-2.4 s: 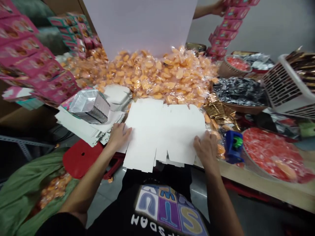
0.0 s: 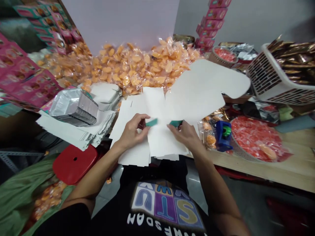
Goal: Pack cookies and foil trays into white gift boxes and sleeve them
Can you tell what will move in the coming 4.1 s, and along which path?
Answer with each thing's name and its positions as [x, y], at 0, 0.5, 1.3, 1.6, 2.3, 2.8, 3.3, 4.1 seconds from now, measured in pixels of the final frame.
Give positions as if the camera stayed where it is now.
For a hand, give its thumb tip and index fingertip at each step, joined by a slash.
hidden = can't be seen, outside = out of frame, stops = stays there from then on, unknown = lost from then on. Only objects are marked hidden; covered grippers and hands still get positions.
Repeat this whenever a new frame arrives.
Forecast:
teal printed gift box with white interior: [177, 113] [170, 117] [176, 117] [190, 116] [188, 97] [146, 128] [142, 125] [136, 115]
left hand: [147, 129]/[149, 120] [149, 127]/[147, 130] [152, 122]/[142, 118] [157, 134]/[151, 134] [156, 130]/[149, 122] [129, 114]/[129, 108] unknown
right hand: [169, 125]/[172, 127] [176, 133]/[178, 138] [159, 132]/[154, 133] [154, 136]/[145, 133] [162, 131]/[156, 116] [169, 133]/[167, 139] [153, 130]/[163, 133] [132, 141]/[125, 111]

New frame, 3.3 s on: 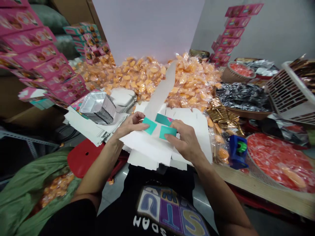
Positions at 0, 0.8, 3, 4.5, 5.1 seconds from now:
teal printed gift box with white interior: [157, 128] [151, 118] [168, 119] [164, 117] [164, 117]
wooden skewers in clear wrapper: hidden hidden hidden [218, 147] [241, 135]
right hand: [167, 134]/[176, 137] [145, 142]/[142, 114] [221, 153]/[216, 152] [223, 151]/[216, 146] [278, 164]/[258, 151]

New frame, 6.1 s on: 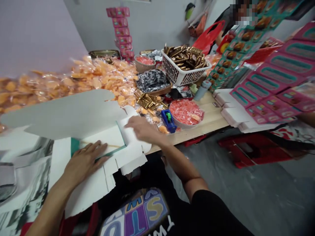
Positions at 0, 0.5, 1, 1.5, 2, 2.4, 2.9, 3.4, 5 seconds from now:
teal printed gift box with white interior: [94, 134] [108, 129] [105, 129] [105, 129] [104, 128] [105, 129] [105, 131] [104, 130] [108, 131]
left hand: [104, 154]/[105, 145] [120, 150]/[120, 140] [115, 150]/[116, 140] [116, 149]/[116, 140] [115, 150]/[116, 140] [116, 150]/[116, 141] [115, 151]/[116, 142] [115, 151]/[116, 142] [116, 152]/[119, 141]
right hand: [136, 127]/[127, 128] [177, 108]/[176, 107] [181, 114]/[179, 112] [184, 112]/[182, 111] [163, 117]/[159, 116] [164, 105]/[161, 106] [160, 98]/[164, 96] [165, 95]/[167, 94] [153, 81]/[155, 81]

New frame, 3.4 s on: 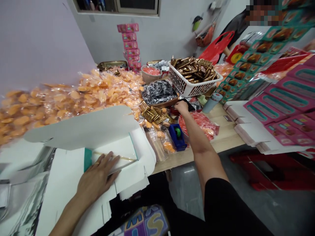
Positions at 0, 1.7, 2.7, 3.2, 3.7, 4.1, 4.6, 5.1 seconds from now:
teal printed gift box with white interior: [106, 146] [109, 147] [107, 147] [114, 148] [99, 159] stops
small red sachet: hidden hidden hidden hidden [121, 157] [121, 159] [119, 148] [108, 167]
small black and clear packet: hidden [168, 92] [157, 120] [106, 148] [110, 148] [110, 150] [111, 141] [104, 157]
foil tray: outside outside outside outside outside outside outside [106, 162]
left hand: [115, 169]/[117, 157] [116, 170]/[120, 157] [118, 168]/[120, 157] [124, 179]/[121, 161] outside outside outside [86, 162]/[91, 151]
right hand: [172, 106]/[175, 105] [160, 92]/[163, 93] [156, 121]/[153, 119] [108, 156]/[107, 156] [113, 155]/[112, 156] [112, 157]/[113, 159] [116, 150]/[117, 147] [109, 155]/[99, 151]

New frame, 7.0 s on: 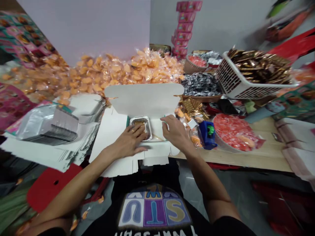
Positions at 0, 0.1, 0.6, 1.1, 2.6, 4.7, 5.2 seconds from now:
teal printed gift box with white interior: [147, 118] [148, 118] [141, 121] [147, 117] [147, 117] [148, 117] [148, 134]
foil tray: [141, 128] [142, 128] [133, 131] [141, 129] [143, 130] [143, 130] hidden
wrapped orange cookie: hidden hidden hidden [181, 86] [178, 128] [159, 129] hidden
wrapped orange cookies: hidden hidden hidden hidden [53, 53] [140, 127] hidden
left hand: [146, 145]/[147, 133] [146, 146]/[149, 136] [137, 144]/[141, 140] [133, 134]/[141, 124] [69, 62]/[61, 71] unknown
right hand: [165, 122]/[160, 119] [179, 118]/[174, 119] [172, 112]/[169, 106] [184, 85]/[180, 83] [179, 119]/[173, 120] [167, 107]/[166, 99] [163, 146]/[160, 124]

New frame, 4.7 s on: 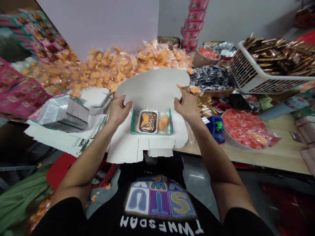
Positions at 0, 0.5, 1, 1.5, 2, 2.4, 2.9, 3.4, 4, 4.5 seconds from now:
teal printed gift box with white interior: [153, 110] [152, 126] [154, 111] [155, 110] [152, 109] [152, 109] [152, 111] [161, 116] [160, 117] [163, 117]
right hand: [172, 100]/[172, 92] [166, 137]/[164, 117] [180, 96]/[176, 95] [180, 104]/[178, 107] [170, 110]/[170, 105] [169, 110]/[169, 104] [170, 111]/[162, 105] [206, 116]/[199, 111] [218, 134]/[224, 137] [216, 138]/[217, 141]

